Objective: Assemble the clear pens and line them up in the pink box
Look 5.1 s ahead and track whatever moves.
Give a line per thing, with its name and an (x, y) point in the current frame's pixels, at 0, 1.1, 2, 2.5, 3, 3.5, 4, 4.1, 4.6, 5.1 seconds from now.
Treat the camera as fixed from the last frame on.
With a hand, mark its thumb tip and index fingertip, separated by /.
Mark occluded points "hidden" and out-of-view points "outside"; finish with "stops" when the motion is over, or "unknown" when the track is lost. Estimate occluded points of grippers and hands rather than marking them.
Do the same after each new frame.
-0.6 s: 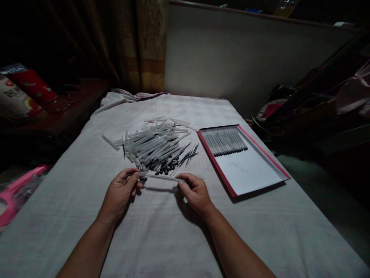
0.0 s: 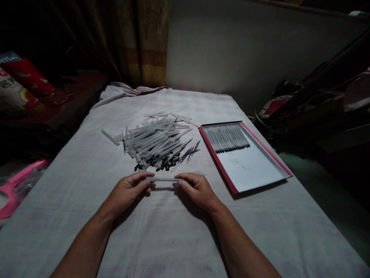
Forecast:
clear pen with black end: (164, 179) (225, 132) (241, 132) (248, 132) (246, 135) stops
small clear pen cap: (150, 178) (215, 123) (234, 124) (242, 125) hidden hidden hidden hidden hidden hidden
left hand: (155, 181)/(154, 177) (144, 172)/(146, 168) (146, 172)/(147, 169) (146, 173)/(146, 170) (144, 173)/(146, 168) (145, 173)/(148, 168) (146, 173)/(148, 167) stops
right hand: (178, 182)/(173, 181) (234, 145)/(229, 141) unknown

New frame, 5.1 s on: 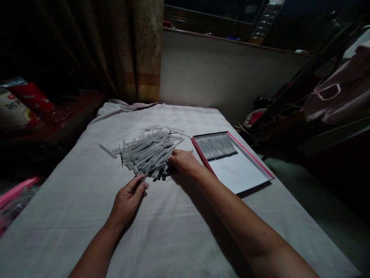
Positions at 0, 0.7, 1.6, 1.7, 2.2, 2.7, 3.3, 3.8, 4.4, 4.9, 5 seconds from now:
clear pen barrel: (147, 171) (153, 174) (147, 173) (147, 173) (151, 176) stops
thin black ink refill: (175, 158) (167, 161) (147, 173) (147, 173) hidden hidden hidden hidden hidden hidden hidden
small black end plug: hidden hidden (164, 176) (163, 177) (168, 166) (170, 166) (169, 162) (163, 168) stops
right hand: (172, 162)/(169, 163) (173, 154)/(176, 151) (167, 179)/(165, 180) (165, 180)/(164, 180) (167, 170)/(168, 167) (171, 170)/(173, 165) (169, 165)/(170, 162) (163, 173)/(164, 168) (162, 173)/(163, 168) (163, 173)/(161, 171) (163, 172)/(163, 173)

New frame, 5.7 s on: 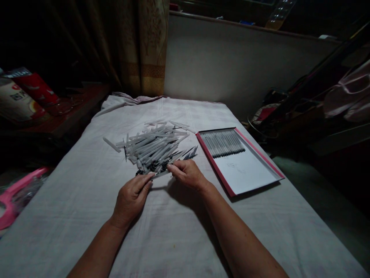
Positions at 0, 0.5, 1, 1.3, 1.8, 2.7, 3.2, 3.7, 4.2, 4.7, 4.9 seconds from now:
clear pen barrel: (161, 174) (161, 174) (162, 174) (161, 174) (161, 174) (162, 175) (173, 179) (176, 185) (178, 179) (172, 185) (172, 188)
small black end plug: (169, 169) (170, 170) (171, 171) (171, 170) (172, 171) (170, 172) (188, 180) (195, 184) (196, 182) (188, 185) hidden
small clear pen cap: hidden hidden hidden hidden hidden hidden hidden (137, 161) (143, 175) (157, 184) (160, 187)
left hand: (151, 183)/(155, 175) (151, 183)/(155, 175) (152, 183)/(156, 176) (152, 183)/(156, 177) (153, 183)/(156, 176) (153, 183)/(157, 177) (133, 166)/(132, 165) (141, 161)/(137, 163) (144, 176)/(141, 174) (160, 186)/(157, 183) (164, 190)/(161, 186)
right hand: (168, 167)/(175, 178) (168, 169)/(172, 175) (170, 171)/(171, 172) (169, 170)/(172, 175) (171, 172)/(171, 172) (168, 172)/(168, 173) (183, 181)/(181, 182) (184, 189)/(186, 186) (187, 184)/(182, 180) (186, 188)/(182, 186) (184, 191)/(179, 187)

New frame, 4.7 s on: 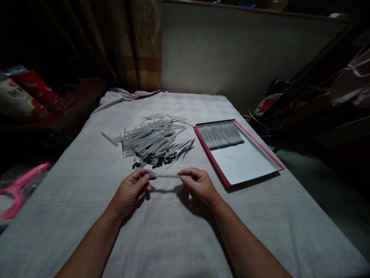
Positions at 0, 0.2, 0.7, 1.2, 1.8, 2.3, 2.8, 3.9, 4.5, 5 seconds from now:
clear pen barrel: (166, 176) (165, 179) (163, 180) (166, 177) (248, 138) (246, 141) (243, 132) (242, 132) (235, 127) (233, 127)
small clear pen cap: (151, 175) (154, 178) (152, 180) (154, 177) (239, 129) (239, 131) (237, 123) (235, 124) (229, 116) (227, 117)
right hand: (179, 178)/(176, 177) (177, 181)/(174, 178) (176, 182)/(170, 181) (179, 179)/(173, 180) (257, 148)/(258, 147) (252, 154)/(254, 155) (247, 143)/(250, 144) (247, 143)/(249, 146) (238, 136)/(234, 139) (237, 138)/(234, 141)

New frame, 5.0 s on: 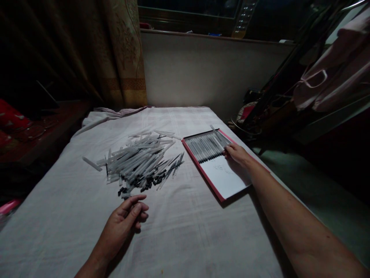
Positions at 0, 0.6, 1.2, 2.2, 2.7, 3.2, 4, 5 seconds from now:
clear pen barrel: (220, 137) (218, 141) (225, 138) (220, 144) stops
right hand: (225, 147)/(222, 151) (225, 149)/(224, 152) (230, 147)/(228, 149) (228, 153)/(228, 156) (228, 154)/(229, 156) (227, 152)/(228, 156) (228, 152)/(225, 154) (224, 151)/(223, 149)

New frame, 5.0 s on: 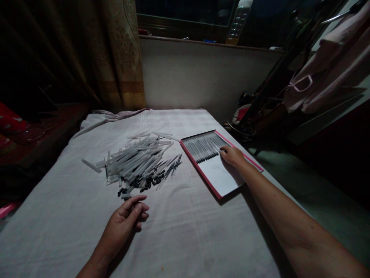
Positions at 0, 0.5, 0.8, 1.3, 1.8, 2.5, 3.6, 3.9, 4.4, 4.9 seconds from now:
clear pen barrel: hidden hidden hidden hidden (162, 160) (138, 194) (136, 192) (139, 193) stops
thin black ink refill: hidden hidden hidden hidden hidden hidden (170, 167) (157, 170) (152, 172) (141, 185)
left hand: (145, 204)/(145, 200) (146, 204)/(145, 200) (142, 203)/(144, 198) (137, 205)/(141, 197) (139, 206)/(143, 197) (140, 207)/(142, 194) (137, 202)/(139, 200) stops
right hand: (221, 151)/(219, 150) (221, 152)/(219, 150) (206, 148)/(202, 147) (168, 166)/(163, 166) (167, 164)/(166, 164) (149, 202)/(144, 202) (172, 164)/(170, 164) (161, 158)/(166, 141) (153, 163)/(159, 145) (143, 180)/(138, 180)

